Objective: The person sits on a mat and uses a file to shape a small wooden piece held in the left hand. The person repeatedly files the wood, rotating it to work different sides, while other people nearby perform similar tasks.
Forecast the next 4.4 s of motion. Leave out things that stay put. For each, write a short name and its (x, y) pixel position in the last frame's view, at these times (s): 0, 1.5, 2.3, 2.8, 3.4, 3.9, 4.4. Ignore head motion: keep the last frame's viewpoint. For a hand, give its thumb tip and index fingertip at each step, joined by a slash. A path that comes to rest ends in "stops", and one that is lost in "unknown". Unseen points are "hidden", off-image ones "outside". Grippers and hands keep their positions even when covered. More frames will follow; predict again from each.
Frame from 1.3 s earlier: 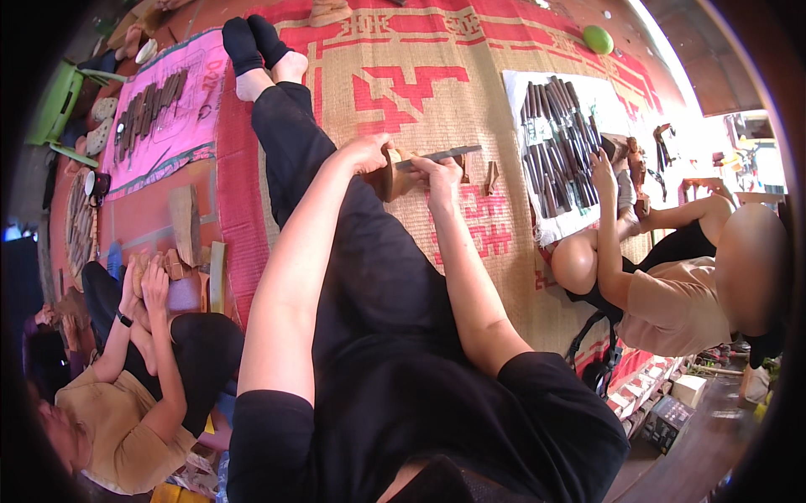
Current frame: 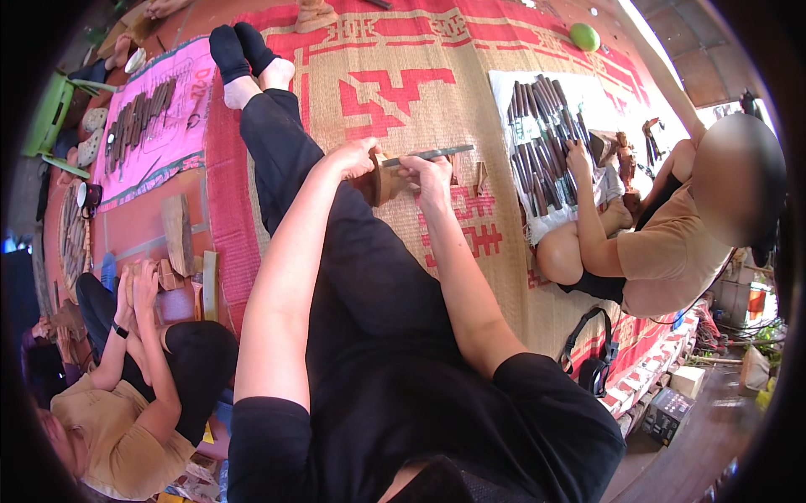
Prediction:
flat metal file: (428, 155) (435, 153) (428, 150) (434, 150) (429, 147) (432, 145) (419, 136)
right hand: (407, 158)/(413, 158) (413, 155)/(419, 156) (409, 155)/(415, 152) (412, 155)/(418, 154) (406, 151)/(412, 150) (412, 150)/(417, 148) (399, 142)/(403, 141)

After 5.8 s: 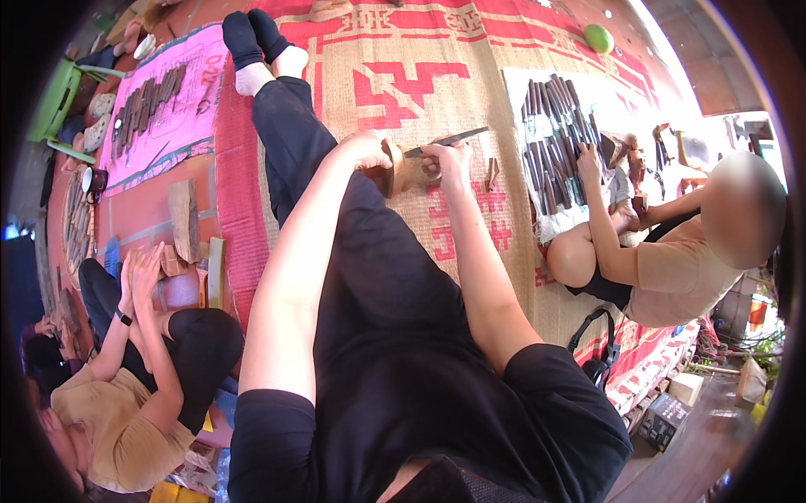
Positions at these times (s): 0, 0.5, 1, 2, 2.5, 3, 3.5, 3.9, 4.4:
flat metal file: (446, 141) (441, 150) (448, 154) (450, 160) (441, 156) (459, 160) (441, 155) (439, 156) (439, 162)
right hand: (424, 148)/(430, 147) (421, 153)/(428, 148) (428, 154)/(434, 152) (431, 160)/(436, 158) (424, 156)/(430, 154) (438, 159)/(443, 160) (423, 156)/(428, 155) (421, 158)/(427, 157) (421, 163)/(427, 161)

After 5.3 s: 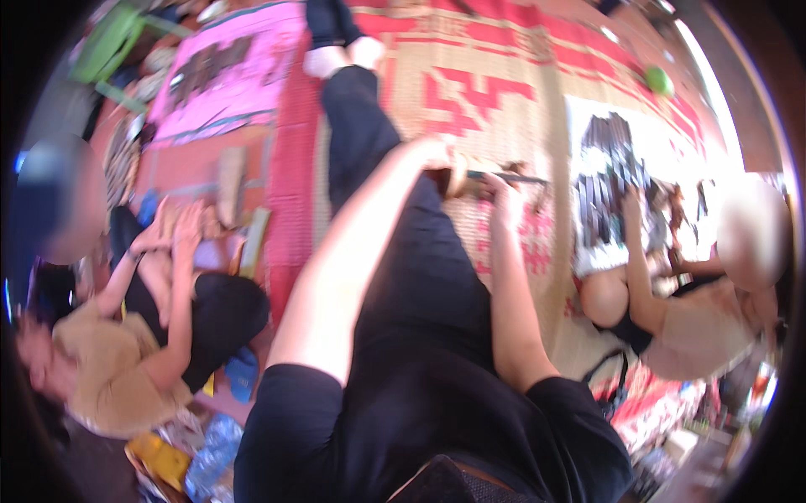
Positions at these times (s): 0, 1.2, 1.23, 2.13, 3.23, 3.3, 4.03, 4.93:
left hand: (450, 167)/(447, 157) (453, 168)/(455, 151) (454, 168)/(455, 153) (435, 165)/(439, 151) (433, 164)/(439, 151) (433, 164)/(439, 150) (439, 166)/(442, 150) (440, 167)/(444, 151)

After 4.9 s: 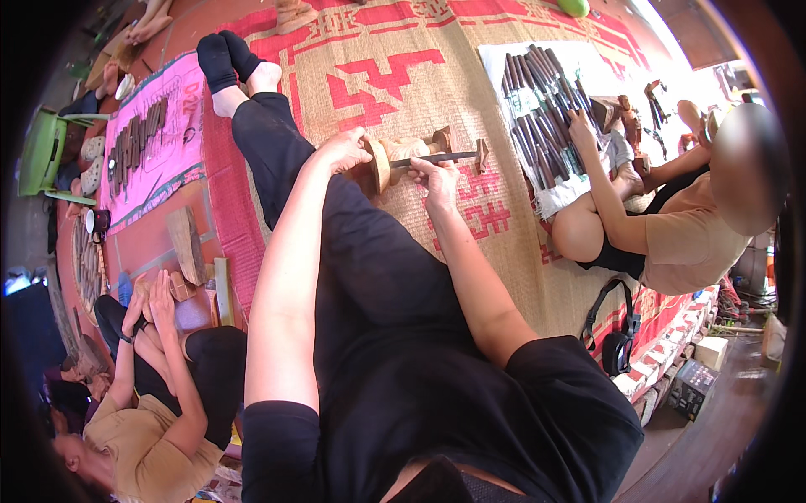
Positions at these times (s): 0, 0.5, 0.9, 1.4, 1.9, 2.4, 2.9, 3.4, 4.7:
right hand: (414, 159)/(423, 159) (407, 159)/(415, 160) (406, 159)/(414, 159) (412, 157)/(418, 154) (404, 158)/(410, 155) (412, 155)/(417, 153) (407, 156)/(413, 155) (407, 157)/(414, 157) (457, 195)/(459, 198)

